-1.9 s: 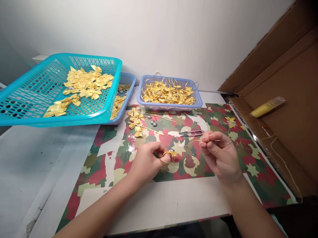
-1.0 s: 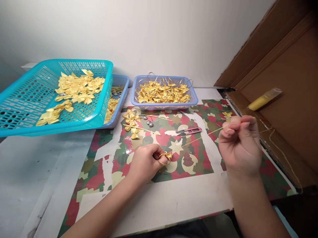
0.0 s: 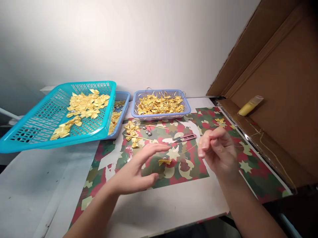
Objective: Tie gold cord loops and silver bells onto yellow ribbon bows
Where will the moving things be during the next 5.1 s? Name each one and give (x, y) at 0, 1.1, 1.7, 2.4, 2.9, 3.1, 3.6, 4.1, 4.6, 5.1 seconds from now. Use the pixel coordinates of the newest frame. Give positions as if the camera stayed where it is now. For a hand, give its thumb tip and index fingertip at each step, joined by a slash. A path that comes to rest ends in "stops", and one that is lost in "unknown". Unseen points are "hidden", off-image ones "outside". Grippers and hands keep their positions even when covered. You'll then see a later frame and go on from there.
yellow ribbon bow with silver bell and gold loop: (165, 161) hidden (158, 163) (157, 163) (164, 161) (168, 158) (171, 152) (172, 152) (176, 155) (176, 155)
needle with thin gold thread: (191, 147) (162, 153) (158, 149) (162, 154) (163, 152) (168, 150) (173, 143) (172, 143) hidden hidden
left hand: (160, 174)/(172, 150) (168, 159)/(169, 168) (158, 149)/(164, 154) (166, 158)/(168, 168) (166, 160)/(171, 161) (167, 166)/(172, 158) (162, 161)/(170, 160) (164, 157)/(169, 158) (176, 143)/(175, 142) (185, 146)/(181, 147)
right hand: (211, 141)/(211, 140) (163, 151)/(159, 149) (164, 152)/(154, 149) (164, 152)/(158, 155) (169, 154)/(169, 156) (172, 145)/(174, 148) (176, 134)/(178, 137) (174, 138)/(175, 140) (177, 138)/(178, 141) (180, 141)/(181, 144)

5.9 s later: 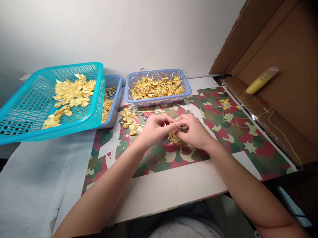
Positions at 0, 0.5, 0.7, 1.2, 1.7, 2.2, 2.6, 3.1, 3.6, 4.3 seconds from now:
needle with thin gold thread: hidden (173, 127) (172, 125) (170, 122) (168, 118) (163, 116) (165, 116) (169, 109) (169, 106) (166, 110)
left hand: (181, 125)/(178, 129) (174, 117)/(170, 123) (174, 118)/(169, 124) (177, 119)/(174, 125) (169, 110)/(165, 114) (162, 104)/(159, 109) (166, 106)/(162, 111) (172, 109)/(169, 116) (173, 109)/(171, 117) (167, 104)/(165, 111)
right hand: (174, 130)/(176, 134) (176, 134)/(180, 140) (176, 133)/(179, 135) (171, 131)/(171, 135) (173, 136)/(172, 139) (173, 137)/(172, 140) (175, 130)/(175, 128) (172, 133)/(168, 133) (169, 133)/(165, 126) (174, 133)/(169, 134)

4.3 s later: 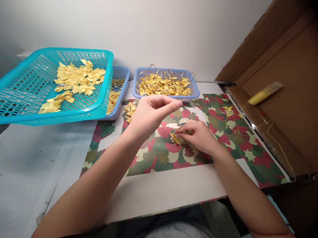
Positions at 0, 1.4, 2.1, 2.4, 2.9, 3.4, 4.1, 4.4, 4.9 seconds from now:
needle with thin gold thread: (180, 109) (168, 123) hidden hidden hidden hidden hidden hidden hidden
left hand: (183, 103)/(179, 110) (168, 115)/(162, 122) (174, 134)/(171, 137) (175, 134)/(171, 137) (175, 134)/(171, 138) (174, 132)/(169, 136) (170, 128)/(166, 132) stops
right hand: (179, 133)/(174, 134) (175, 134)/(174, 138) (175, 134)/(176, 139) (177, 135)/(178, 141) (179, 139)/(179, 144) stops

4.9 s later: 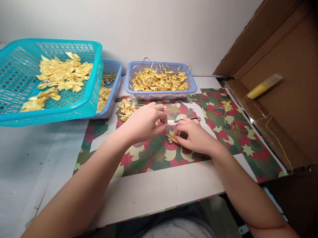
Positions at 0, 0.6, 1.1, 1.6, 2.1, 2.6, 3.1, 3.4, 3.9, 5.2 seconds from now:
pink thread snips: (192, 118) (192, 118) (192, 118) (192, 118) (192, 118) (192, 118) (192, 118) (192, 118) (192, 118) (181, 129)
needle with thin gold thread: hidden hidden hidden hidden hidden hidden (171, 129) (168, 130) (160, 132) (162, 129)
left hand: (166, 125)/(163, 128) (169, 123)/(166, 129) (169, 123)/(167, 129) (169, 124)/(168, 130) (168, 122)/(165, 128) (166, 122)/(163, 127) (174, 124)/(170, 130) (170, 124)/(165, 129) (160, 123)/(158, 129) (161, 121)/(157, 127)
right hand: (175, 136)/(177, 141) (173, 136)/(174, 138) (176, 136)/(174, 140) (172, 136)/(174, 140) (172, 135)/(174, 141) (174, 136)/(174, 140) (175, 136)/(174, 140) (175, 137)/(176, 141) (174, 136)/(174, 140) (187, 128)/(190, 131)

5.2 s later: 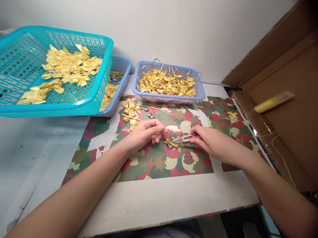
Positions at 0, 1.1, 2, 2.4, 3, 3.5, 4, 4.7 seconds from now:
yellow ribbon bow with silver bell and gold loop: (171, 143) (171, 143) (171, 143) (174, 144) (169, 146) (176, 154) (170, 143) (172, 146)
pink thread snips: (186, 138) (184, 137) (194, 129) (197, 129) stops
needle with thin gold thread: (166, 136) (165, 135) hidden hidden hidden hidden hidden (149, 133)
left hand: (166, 127)/(161, 133) (166, 127)/(164, 134) (154, 134)/(153, 134) (163, 148)/(157, 144) (167, 148)/(163, 152) (173, 151)/(168, 145) (173, 145)/(166, 147) (176, 149)/(170, 150)
right hand: (192, 137)/(194, 141) (189, 134)/(193, 138) (190, 131)/(193, 128) (179, 135)/(178, 141) (180, 147)/(181, 146) (181, 148)/(172, 150) (175, 152)/(179, 154) (180, 147)/(180, 155)

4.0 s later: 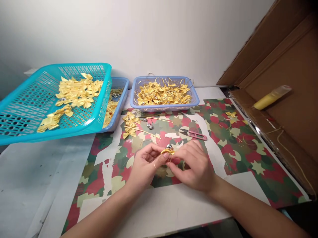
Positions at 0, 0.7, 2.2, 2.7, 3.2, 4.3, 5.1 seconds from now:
yellow ribbon bow with silver bell and gold loop: (168, 151) (170, 154) (170, 157) (172, 158) (170, 156) (172, 154) hidden
left hand: (170, 153)/(164, 156) (173, 157)/(169, 158) (167, 157)/(164, 171) (168, 155)/(166, 170) (165, 153)/(165, 169) (155, 150)/(152, 159) (138, 140)/(136, 146)
right hand: (172, 160)/(176, 162) (177, 154)/(178, 163) (173, 157)/(182, 165) (175, 157)/(184, 166) (177, 157)/(176, 166) (177, 150)/(187, 159) (169, 96)/(173, 94)

